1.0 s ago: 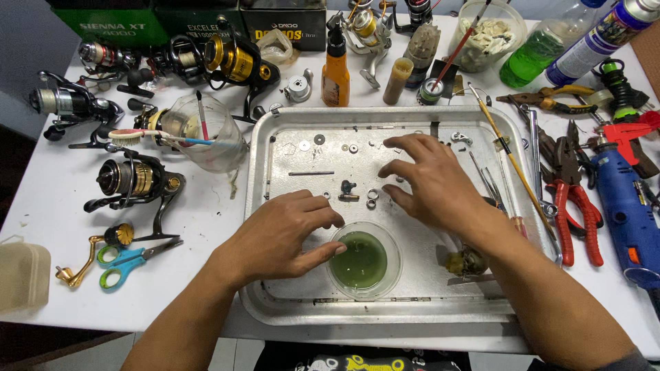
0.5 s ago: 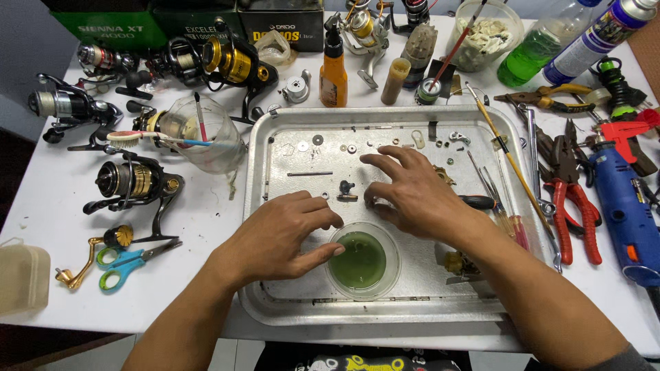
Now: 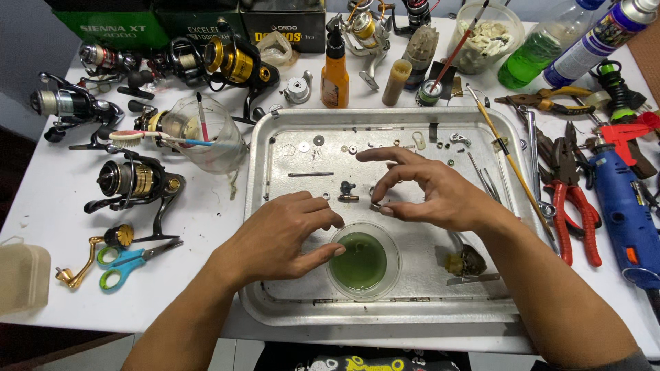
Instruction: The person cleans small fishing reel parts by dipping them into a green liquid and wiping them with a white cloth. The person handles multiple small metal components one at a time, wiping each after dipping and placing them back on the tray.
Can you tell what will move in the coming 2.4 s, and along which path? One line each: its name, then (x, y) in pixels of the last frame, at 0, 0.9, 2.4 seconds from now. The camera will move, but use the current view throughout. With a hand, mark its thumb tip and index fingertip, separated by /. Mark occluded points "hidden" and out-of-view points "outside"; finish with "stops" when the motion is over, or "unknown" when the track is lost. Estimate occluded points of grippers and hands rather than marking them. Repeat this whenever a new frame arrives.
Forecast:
small metal ring bearing: (375, 206) (345, 269) hidden
small metal ring bearing: (371, 192) (371, 192) (359, 237)
left hand: (340, 247)/(336, 232) (339, 246)/(337, 230) (341, 225)/(327, 229)
right hand: (381, 211)/(374, 202) (378, 193)/(376, 180) (364, 244)/(369, 237)

